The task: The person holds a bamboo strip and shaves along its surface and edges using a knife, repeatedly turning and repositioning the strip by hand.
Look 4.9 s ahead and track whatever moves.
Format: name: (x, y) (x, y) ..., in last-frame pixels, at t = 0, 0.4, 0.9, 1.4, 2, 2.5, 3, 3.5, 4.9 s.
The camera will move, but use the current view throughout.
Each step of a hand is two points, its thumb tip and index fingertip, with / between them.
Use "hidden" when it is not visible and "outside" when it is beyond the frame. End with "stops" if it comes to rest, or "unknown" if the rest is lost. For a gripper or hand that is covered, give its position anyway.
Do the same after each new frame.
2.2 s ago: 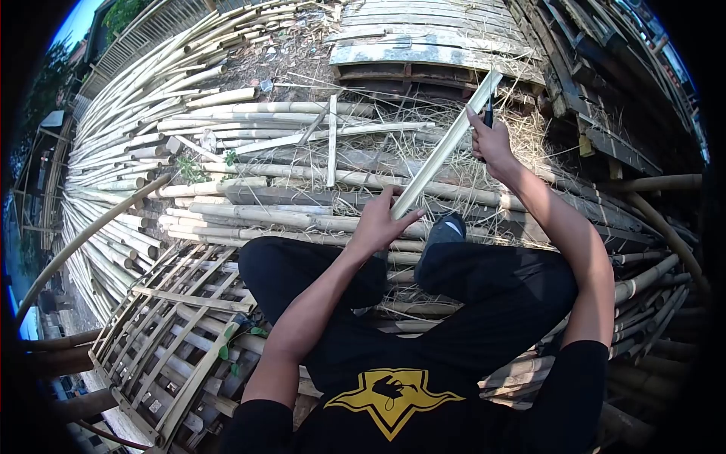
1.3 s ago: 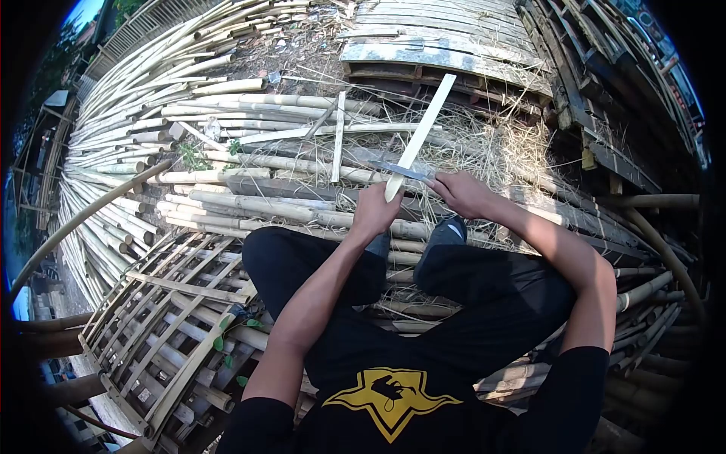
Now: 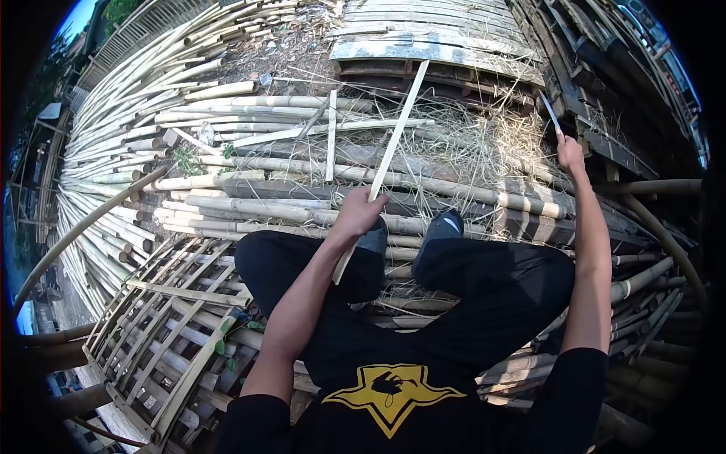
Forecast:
flat pale bamboo strip: (381, 173) (376, 171) (381, 170) (388, 168) (395, 157) (418, 140) (360, 169) (428, 187) (404, 161)
black-handled knife: (556, 125) (483, 96) (387, 365) (390, 365) (455, 128) (429, 137) (405, 174) (436, 155) (414, 184)
left hand: (388, 197)/(383, 209) (388, 186)/(382, 198) (390, 188)/(381, 199) (397, 190)/(392, 195) (412, 191)/(403, 195) (439, 229)/(429, 181) (333, 146)/(364, 168) (376, 219)/(412, 198) (399, 188)/(395, 203)
right hand: (556, 129)/(560, 143) (468, 122)/(478, 145) (406, 390)/(428, 393) (412, 389)/(431, 384) (432, 140)/(437, 155) (405, 169)/(419, 159) (421, 180)/(417, 157) (454, 145)/(443, 136) (427, 189)/(439, 184)

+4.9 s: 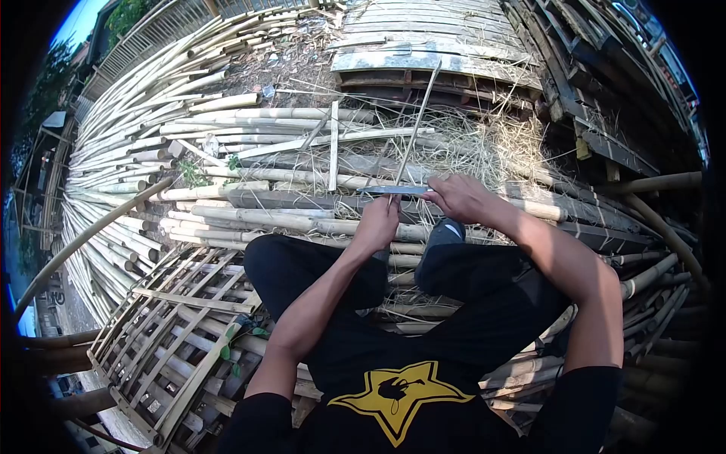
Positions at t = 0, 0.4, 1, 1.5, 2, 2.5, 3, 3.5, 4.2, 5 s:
flat pale bamboo strip: (403, 168) (407, 188) (418, 202) (411, 196) (421, 198) (418, 197) (413, 193) (418, 181) (422, 182) (399, 200)
black-handled knife: (413, 191) (461, 137) (488, 141) (464, 151) (483, 135) (446, 172) (553, 145) (488, 113) (471, 109) (393, 206)
left hand: (398, 195)/(395, 210) (398, 213)/(389, 232) (396, 240)/(387, 258) (392, 238)/(385, 256) (399, 240)/(391, 255) (395, 241)/(388, 256) (395, 235)/(389, 251) (399, 231)/(397, 244) (412, 235)/(396, 236) (375, 200)/(405, 225)
right hand: (425, 195)/(437, 190) (468, 145)/(482, 148) (495, 144)/(509, 146) (468, 153)/(477, 164) (492, 145)/(503, 153) (460, 178)/(469, 178) (557, 152)/(561, 164) (471, 117)/(475, 140) (442, 123)/(451, 132) (417, 188)/(419, 188)

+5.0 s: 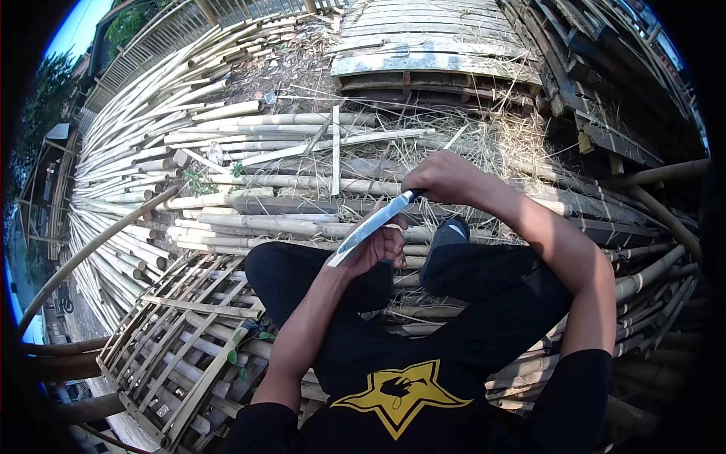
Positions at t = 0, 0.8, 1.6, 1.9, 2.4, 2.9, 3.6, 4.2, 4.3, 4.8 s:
flat pale bamboo strip: (397, 202) (394, 180) (377, 173) (370, 174) (375, 173) (376, 165) (383, 166) (395, 173) (396, 165) (394, 166)
black-handled knife: (391, 209) (415, 157) (390, 191) (392, 212) (398, 206) (498, 86) (403, 195) (427, 150) (420, 153) (406, 185)
left hand: (374, 203)/(404, 227) (401, 226)/(398, 221) (401, 230)/(386, 229) (396, 229)/(386, 230) (391, 231)/(381, 227) (390, 237)/(376, 229) (397, 229)/(389, 224) (403, 237)/(387, 237) (400, 234)/(389, 241) (398, 240)/(382, 238)
right hand: (415, 190)/(416, 189) (401, 172)/(416, 188) (404, 195)/(421, 198) (407, 213)/(422, 217) (412, 205)/(427, 200) (502, 99)/(508, 110) (417, 197)/(431, 191) (438, 154)/(451, 160) (435, 159)/(446, 165) (420, 190)/(430, 187)

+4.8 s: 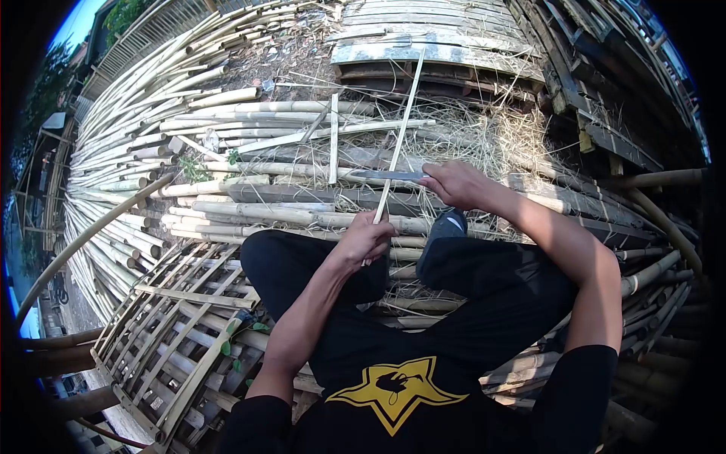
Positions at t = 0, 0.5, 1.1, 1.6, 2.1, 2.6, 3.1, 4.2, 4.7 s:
flat pale bamboo strip: (396, 155) (409, 174) (396, 191) (395, 190) (396, 165) (400, 183) (355, 189) (362, 112) (350, 120)
black-handled knife: (407, 176) (470, 118) (447, 137) (509, 102) (410, 176) (459, 123) (520, 105) (579, 110) (299, 203)
left hand: (398, 231)/(381, 229) (398, 249)/(382, 241) (390, 247)/(375, 245) (392, 243)/(377, 242) (392, 224)/(387, 234) (395, 241)/(382, 249) (373, 204)/(364, 217) (389, 174)/(380, 191) (374, 174)/(370, 188)
right hand: (421, 181)/(431, 179) (480, 123)/(492, 134) (453, 143)/(463, 142) (512, 111)/(517, 124) (422, 183)/(431, 181) (468, 128)/(478, 140) (525, 111)/(535, 127) (527, 152)/(509, 199) (387, 265)/(383, 243)

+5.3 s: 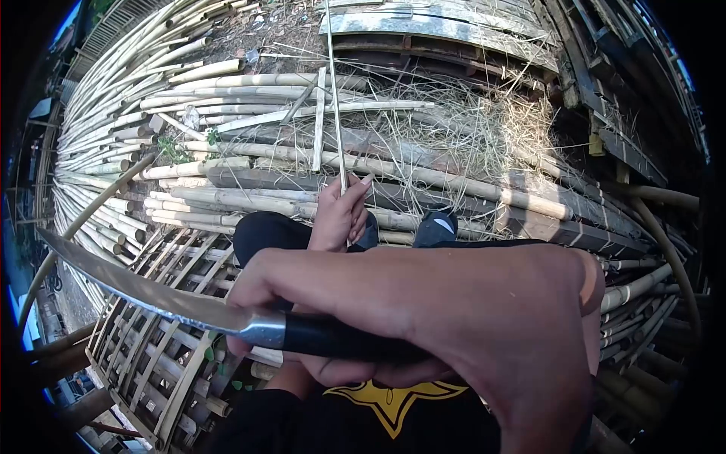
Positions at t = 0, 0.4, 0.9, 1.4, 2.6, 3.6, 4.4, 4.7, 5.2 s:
flat pale bamboo strip: (337, 113) (352, 96) (367, 103) (384, 108) (391, 114) (416, 155) (427, 125) (438, 132) (396, 129)
black-handled knife: (238, 323) (378, 141) (385, 156) (397, 164) (396, 167) (493, 79) (464, 80) (470, 92) (406, 173)
left hand: (365, 180)/(360, 191) (373, 160)/(369, 177) (380, 160)/(381, 158) (391, 175)/(394, 176) (388, 175)/(375, 179) (388, 241)/(377, 253) (421, 200)/(409, 201) (434, 197)/(423, 199) (413, 181)/(403, 188)
right hand: outside/(337, 346) (394, 150)/(405, 145) (398, 161)/(413, 162) (410, 167)/(421, 161) (407, 171)/(416, 166) (496, 83)/(503, 95) (446, 83)/(454, 104) (453, 98)/(458, 115) (421, 178)/(428, 179)

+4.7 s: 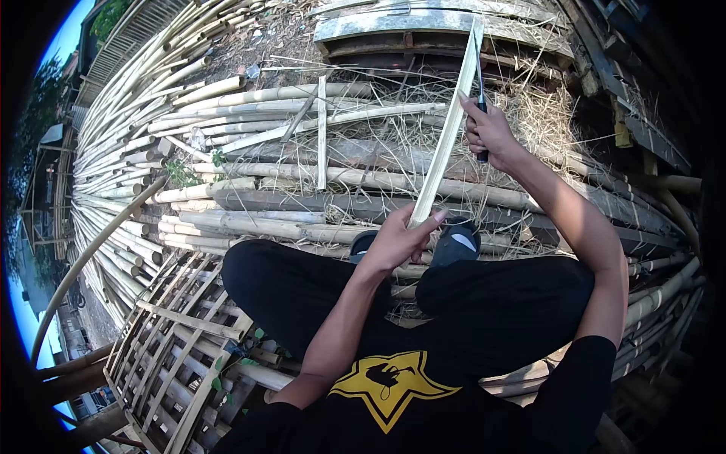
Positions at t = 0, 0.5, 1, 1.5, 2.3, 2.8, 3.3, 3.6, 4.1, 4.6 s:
flat pale bamboo strip: (447, 138) (397, 140) (398, 139) (422, 154) (416, 176) (394, 151) (409, 156) (398, 152) (396, 156) (418, 169)
black-handled knife: (481, 86) (415, 190) (416, 194) (464, 111) (467, 110) (496, 110) (411, 187) (406, 201) (410, 202) (465, 126)
left hand: (446, 220)/(434, 222) (422, 201)/(410, 209) (417, 206)/(415, 204) (436, 219)/(423, 230) (406, 259)/(400, 266) (407, 232)/(400, 238) (408, 207)/(412, 217) (401, 207)/(397, 211) (396, 207)/(394, 215) (411, 222)/(410, 228)
right hand: (461, 95)/(470, 115) (432, 195)/(441, 195) (428, 197)/(438, 188) (476, 123)/(488, 136) (478, 117)/(488, 126) (496, 115)/(507, 139) (425, 189)/(437, 191) (421, 208)/(433, 207) (419, 206)/(433, 205) (473, 132)/(486, 149)

